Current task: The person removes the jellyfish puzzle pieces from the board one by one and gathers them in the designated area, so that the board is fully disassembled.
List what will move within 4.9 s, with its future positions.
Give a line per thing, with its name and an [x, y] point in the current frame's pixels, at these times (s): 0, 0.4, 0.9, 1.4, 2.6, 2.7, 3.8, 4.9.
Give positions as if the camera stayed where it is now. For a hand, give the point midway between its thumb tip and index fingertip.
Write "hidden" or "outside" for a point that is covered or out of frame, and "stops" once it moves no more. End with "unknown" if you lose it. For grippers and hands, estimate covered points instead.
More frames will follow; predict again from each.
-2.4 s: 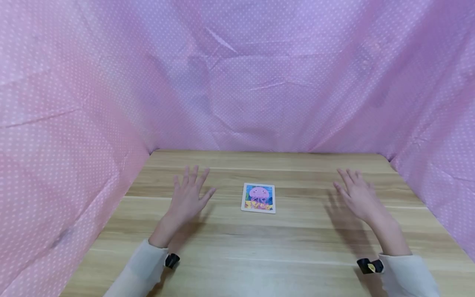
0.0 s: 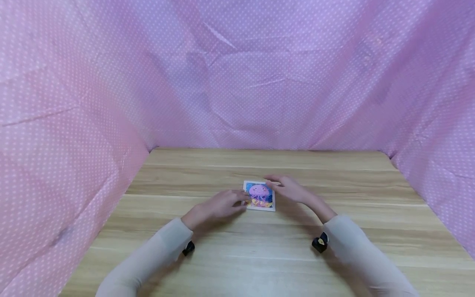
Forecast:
right hand: [265, 181] [253, 185] [249, 189] [248, 191] [248, 191] [249, 191] [248, 190] [254, 183]

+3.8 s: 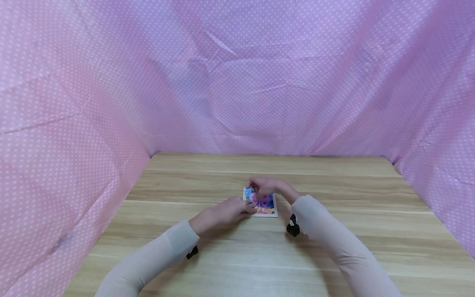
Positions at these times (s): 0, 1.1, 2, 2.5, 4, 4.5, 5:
blue corner puzzle piece with pink patch: [251, 192] [257, 190] [285, 191] [288, 195] stops
right hand: [249, 196] [255, 188] [283, 190] [287, 193] [276, 187] [263, 189] [256, 194]

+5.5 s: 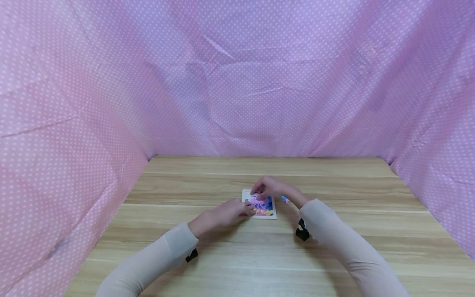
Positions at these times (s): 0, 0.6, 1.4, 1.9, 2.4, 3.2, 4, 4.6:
pink jellyfish head puzzle piece: [258, 196] [257, 196] [257, 195] [258, 194] [260, 193] [278, 190] [297, 196] [299, 199]
right hand: [253, 197] [254, 199] [253, 198] [254, 196] [258, 193] [278, 188] [299, 195] [301, 197]

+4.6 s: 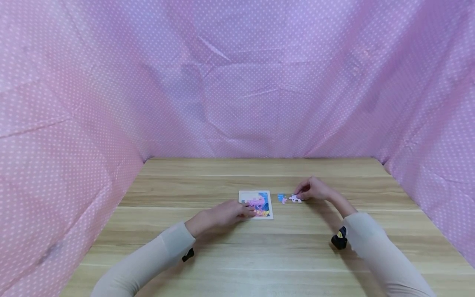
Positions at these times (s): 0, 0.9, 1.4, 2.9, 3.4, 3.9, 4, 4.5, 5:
right hand: [297, 197] [292, 191] [278, 190] [259, 199] [259, 199] [260, 200] [261, 200] stops

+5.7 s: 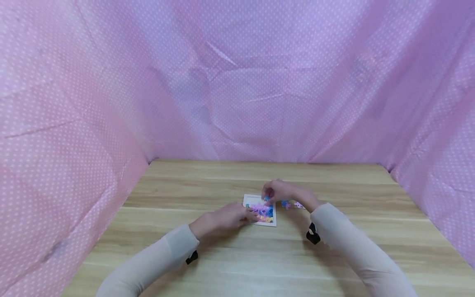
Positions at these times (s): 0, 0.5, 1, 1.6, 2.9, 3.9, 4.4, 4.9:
blue and pink corner puzzle piece: [267, 200] [266, 200] [266, 200] [268, 197] [295, 196] [316, 201] stops
left hand: [254, 224] [260, 223] [264, 223] [264, 224] [249, 224] stops
right hand: [264, 204] [263, 203] [263, 204] [264, 200] [295, 193] [318, 200] stops

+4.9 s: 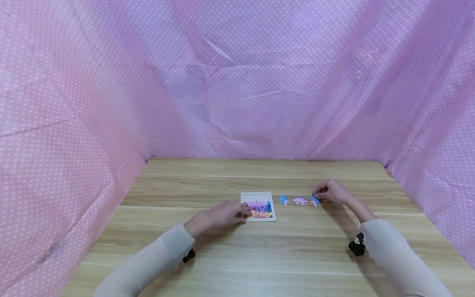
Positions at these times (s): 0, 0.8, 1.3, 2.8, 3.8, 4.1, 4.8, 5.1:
left hand: [249, 221] [248, 221] [248, 221] [249, 222] [257, 219] stops
right hand: [315, 198] [294, 191] [279, 194] [263, 208] stops

